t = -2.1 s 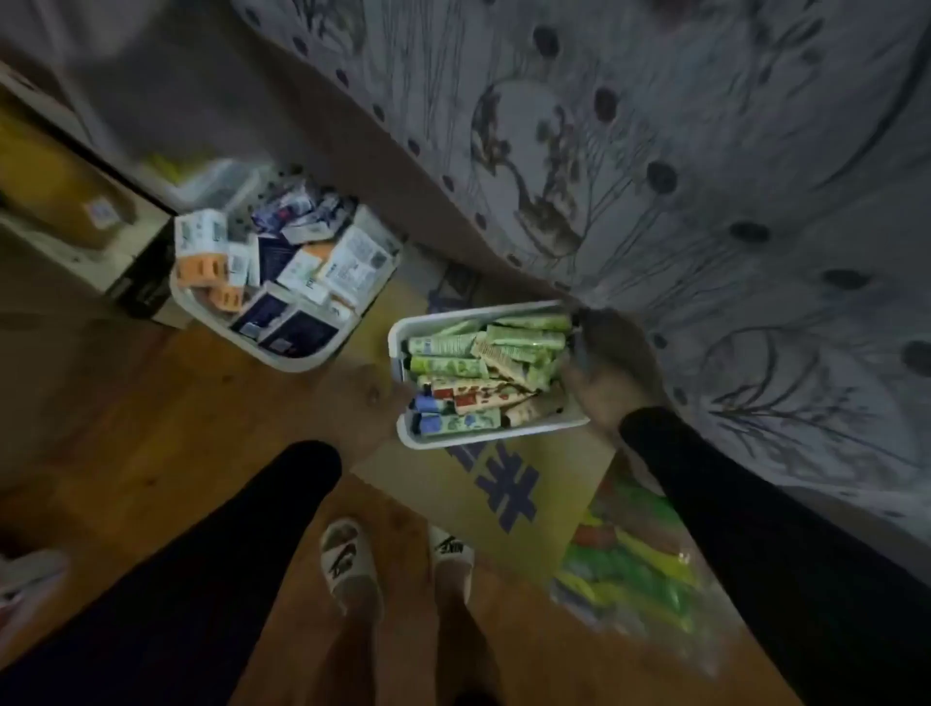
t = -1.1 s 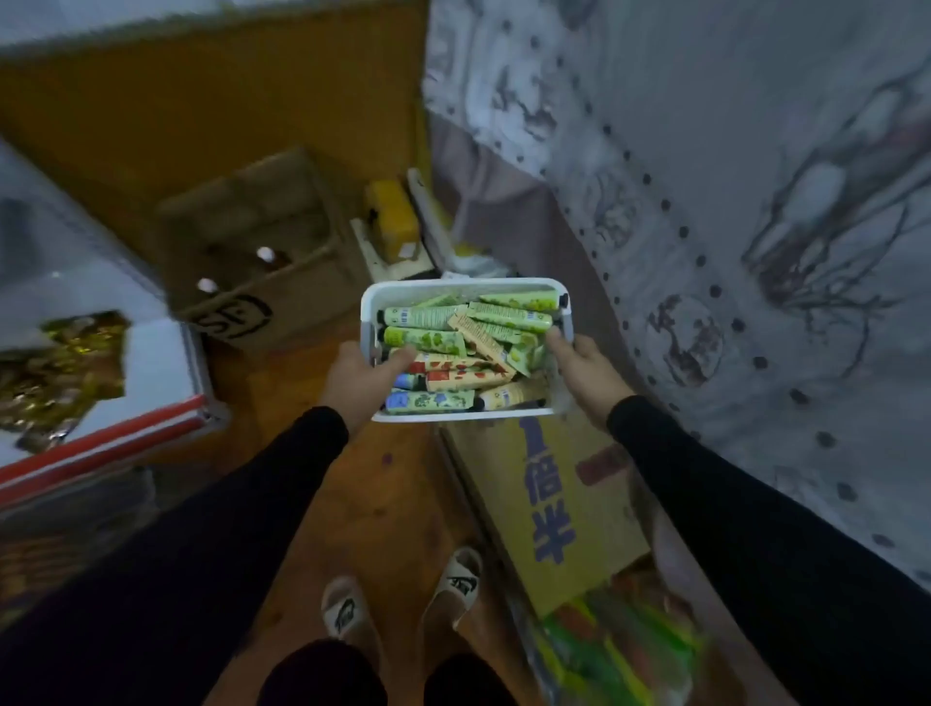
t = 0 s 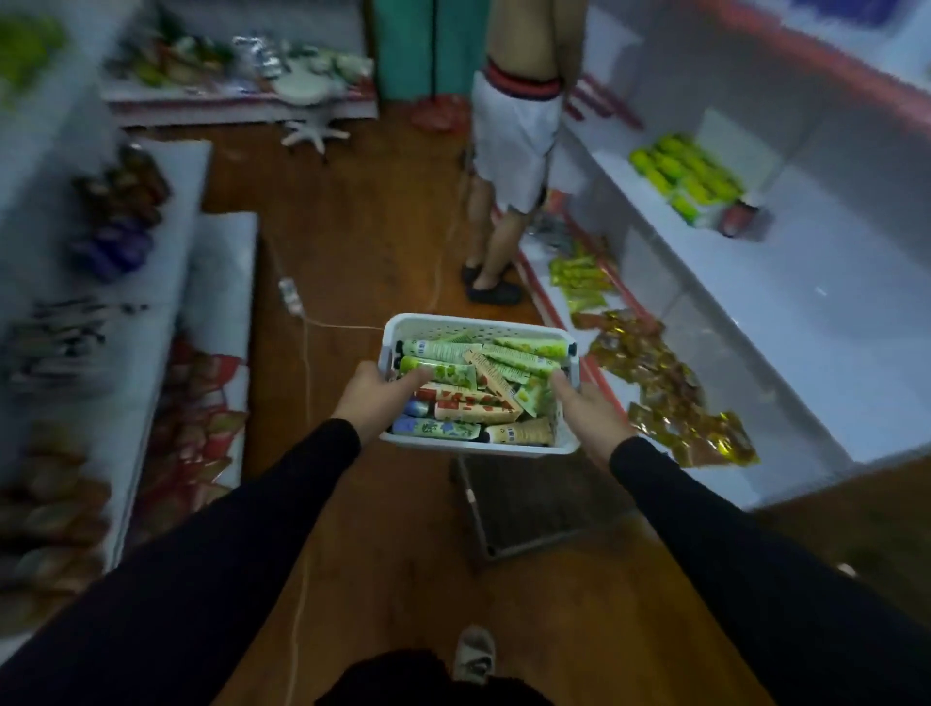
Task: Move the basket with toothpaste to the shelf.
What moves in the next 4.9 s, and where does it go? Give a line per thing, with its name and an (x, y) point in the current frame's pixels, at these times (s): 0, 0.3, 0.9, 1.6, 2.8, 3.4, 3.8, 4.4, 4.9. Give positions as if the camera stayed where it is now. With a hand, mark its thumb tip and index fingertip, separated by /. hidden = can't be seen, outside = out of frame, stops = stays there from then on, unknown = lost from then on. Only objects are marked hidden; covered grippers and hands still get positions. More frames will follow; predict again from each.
white plastic basket: (479, 384) (374, 330) (298, 197) (293, 86) outside outside outside outside outside
left hand: (431, 371)/(416, 376) (322, 319)/(310, 345) (250, 168)/(246, 205) (257, 56)/(250, 81) outside outside outside outside outside
right hand: (550, 362)/(561, 376) (424, 284)/(438, 321) (341, 172)/(361, 211) (322, 69)/(340, 109) outside/(328, 13) outside outside outside outside

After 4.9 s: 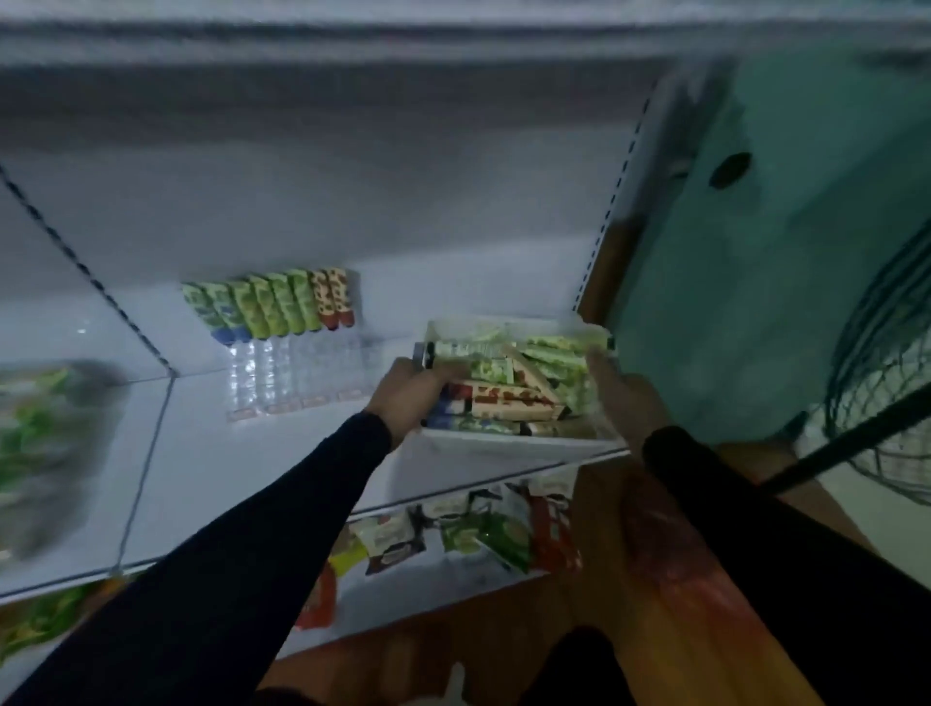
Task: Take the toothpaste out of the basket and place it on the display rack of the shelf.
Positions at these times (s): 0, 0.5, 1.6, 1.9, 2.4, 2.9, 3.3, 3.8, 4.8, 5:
white plastic basket: (516, 384) (537, 348) (601, 324) (601, 323) (601, 319) (592, 317) (582, 316) (555, 325) (562, 313) (562, 313)
left hand: (470, 369)/(458, 388) (483, 324)/(470, 328) (546, 324)/(521, 307) (556, 315)/(523, 275) (556, 302)/(526, 273) (549, 300)/(514, 271) (530, 295)/(500, 281) (510, 322)/(467, 292) (495, 411)/(490, 384) (486, 425)/(480, 405)
right hand: (588, 352)/(593, 404) (599, 324)/(597, 350) (598, 367)/(635, 371) (561, 401)/(627, 373) (557, 396)/(626, 371) (539, 391)/(632, 366) (531, 386)/(634, 376) (523, 398)/(609, 386) (540, 442)/(574, 417) (526, 438)/(550, 411)

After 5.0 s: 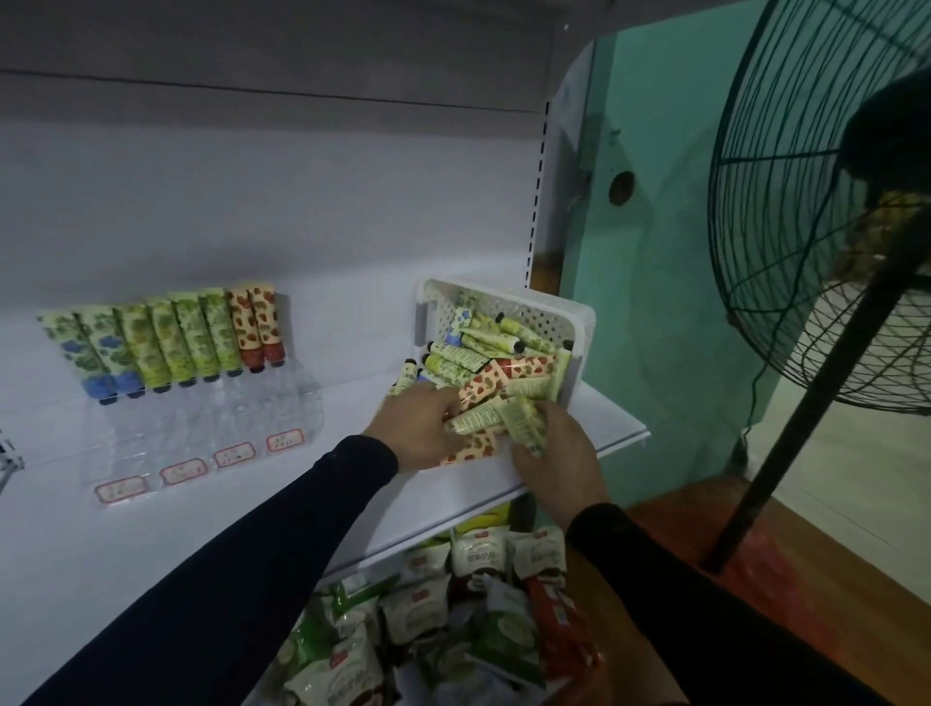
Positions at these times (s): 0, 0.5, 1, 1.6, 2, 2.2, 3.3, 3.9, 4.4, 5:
yellow-green patterned tube: hidden hidden (485, 370) (301, 422) (248, 413) (233, 394) (130, 351) (131, 355) stops
green leaf-patterned tube: hidden hidden hidden (283, 435) (218, 428) (154, 435) (52, 450) stops
cream and red spotted tube: hidden (454, 448) (414, 421) (259, 444) (187, 439) (117, 448) (15, 463) (18, 462) stops
left hand: (465, 438)/(453, 418) (471, 472)/(445, 439) (439, 418)/(413, 417) (292, 412)/(299, 414) (210, 416)/(223, 412) (150, 422)/(159, 417) (56, 440)/(55, 432) (61, 435)/(55, 430) (62, 438)/(58, 431) (66, 438)/(63, 431)
right hand: (515, 439)/(533, 405) (488, 425)/(498, 388) (465, 385)/(479, 358) (288, 420)/(266, 407) (241, 403)/(220, 401) (218, 387)/(226, 379) (142, 312)/(174, 346) (135, 313)/(161, 347) (143, 311)/(174, 341) (136, 309)/(172, 335)

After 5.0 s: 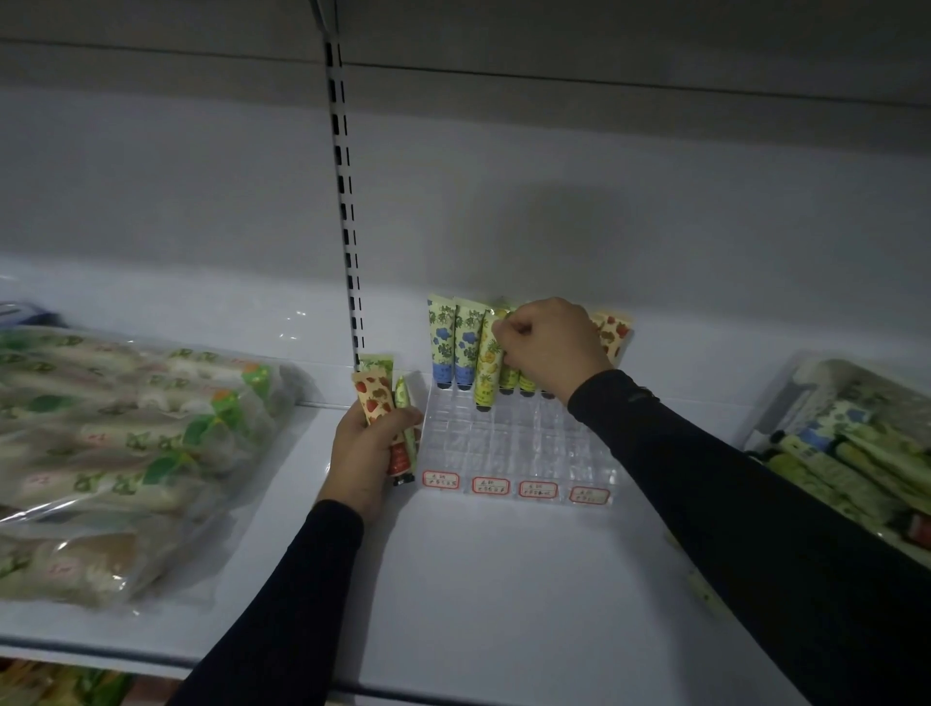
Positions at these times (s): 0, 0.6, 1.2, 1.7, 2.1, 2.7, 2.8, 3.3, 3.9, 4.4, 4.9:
green leaf-patterned tube: (406, 422) (406, 422) (407, 423) (401, 428) (406, 429) (408, 429) (408, 428) (409, 428) (474, 444) (529, 452) (576, 402)
cream and red spotted tube: (384, 425) (384, 425) (384, 425) (379, 430) (385, 430) (385, 429) (385, 429) (386, 428) (417, 447) (445, 470) (372, 440)
green leaf-patterned tube: (377, 367) (377, 366) (375, 367) (371, 372) (379, 372) (380, 372) (381, 371) (381, 370) (422, 372) (439, 398) (351, 385)
left hand: (415, 414)/(414, 407) (415, 414)/(415, 408) (415, 414)/(414, 408) (407, 419)/(405, 417) (414, 419)/(415, 410) (413, 420)/(416, 409) (414, 419)/(417, 410) (414, 420)/(417, 409) (465, 431)/(466, 418) (492, 465)/(483, 447) (402, 420)/(391, 424)
right hand: (504, 315)/(519, 346) (503, 322)/(529, 354) (498, 317)/(524, 357) (509, 331)/(535, 363) (504, 315)/(518, 348) (500, 317)/(517, 347) (499, 318)/(520, 349) (509, 305)/(523, 347) (486, 386)/(481, 402) (531, 379)/(518, 399) (582, 343)/(577, 372)

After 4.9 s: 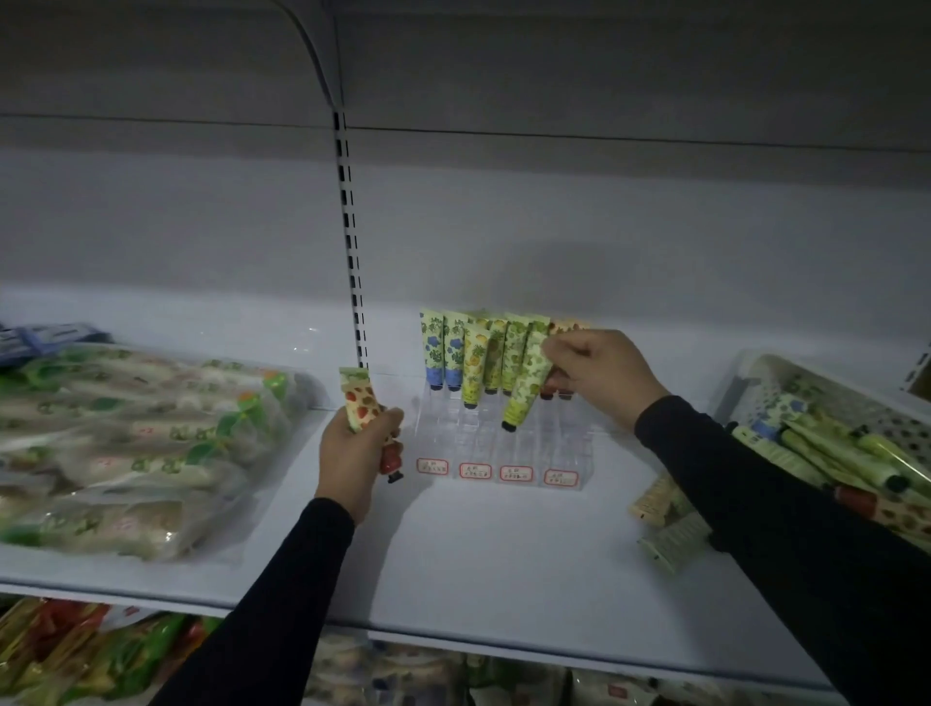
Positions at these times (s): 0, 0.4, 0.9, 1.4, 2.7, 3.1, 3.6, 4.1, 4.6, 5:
green leaf-patterned tube: (527, 384) (531, 354) (509, 364) (509, 363) (510, 366) (519, 364) stops
cream and red spotted tube: (372, 431) (379, 436) (392, 438) (392, 437) (393, 437) (386, 435) (478, 436) (537, 416) (575, 356) (560, 365)
green leaf-patterned tube: (355, 384) (366, 394) (385, 409) (385, 407) (386, 407) (371, 405) (450, 403) (482, 414) (398, 419) (398, 420)
left hand: (398, 414)/(389, 417) (401, 424)/(393, 430) (416, 434)/(403, 434) (417, 434)/(407, 434) (416, 433)/(407, 435) (410, 424)/(395, 429) (502, 439)/(489, 423) (508, 422)/(510, 431) (415, 420)/(411, 453) (416, 421)/(414, 449)
right hand: (545, 344)/(541, 368) (545, 313)/(548, 343) (523, 328)/(528, 357) (517, 327)/(534, 357) (519, 328)/(542, 359) (535, 302)/(548, 344) (477, 384)/(477, 400) (546, 373)/(537, 381) (587, 322)/(582, 333) (566, 331)/(565, 349)

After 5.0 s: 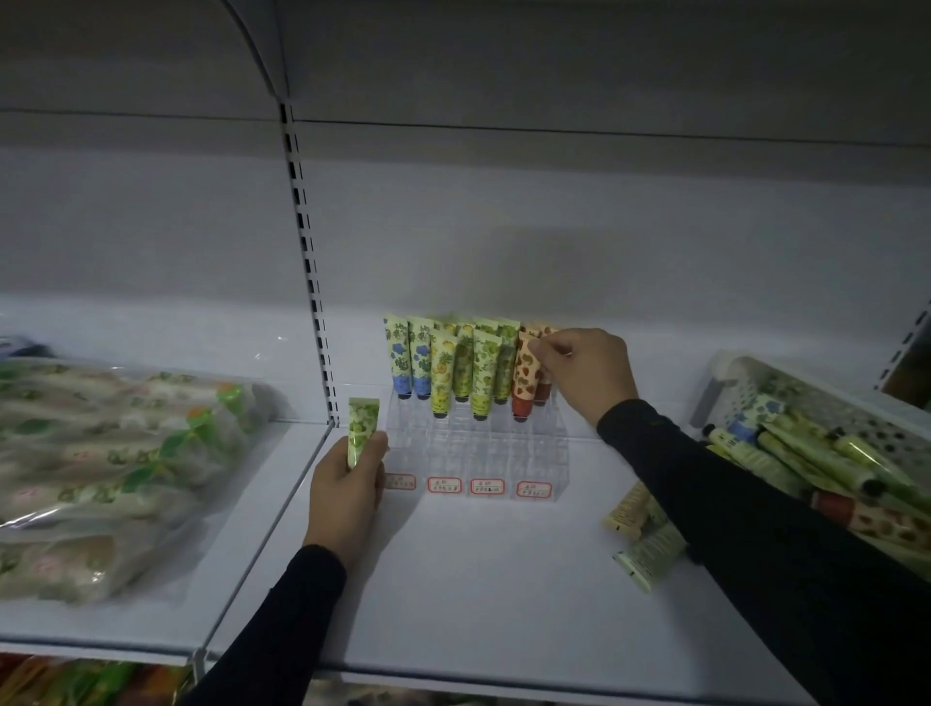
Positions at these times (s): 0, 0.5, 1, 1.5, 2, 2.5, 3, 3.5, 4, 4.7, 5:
green leaf-patterned tube: (361, 434) (363, 435) (365, 435) (487, 432) (511, 430) (516, 367) (503, 375) stops
left hand: (380, 434)/(379, 464) (383, 435)/(379, 461) (387, 438)/(381, 469) (504, 447)/(498, 466) (485, 454)/(479, 462) (422, 507)/(383, 488) (419, 507)/(396, 472) (419, 507)/(399, 470) (420, 508)/(397, 468) (411, 487)/(376, 477) (516, 502)/(491, 459)
right hand: (536, 336)/(537, 355) (533, 339)/(542, 363) (533, 334)/(546, 369) (510, 401)/(503, 413) (531, 389)/(525, 391) (534, 331)/(533, 353) (514, 339)/(522, 362) (511, 337)/(520, 360) (509, 340)/(519, 363) (598, 387)/(602, 379) (675, 475)/(675, 445)

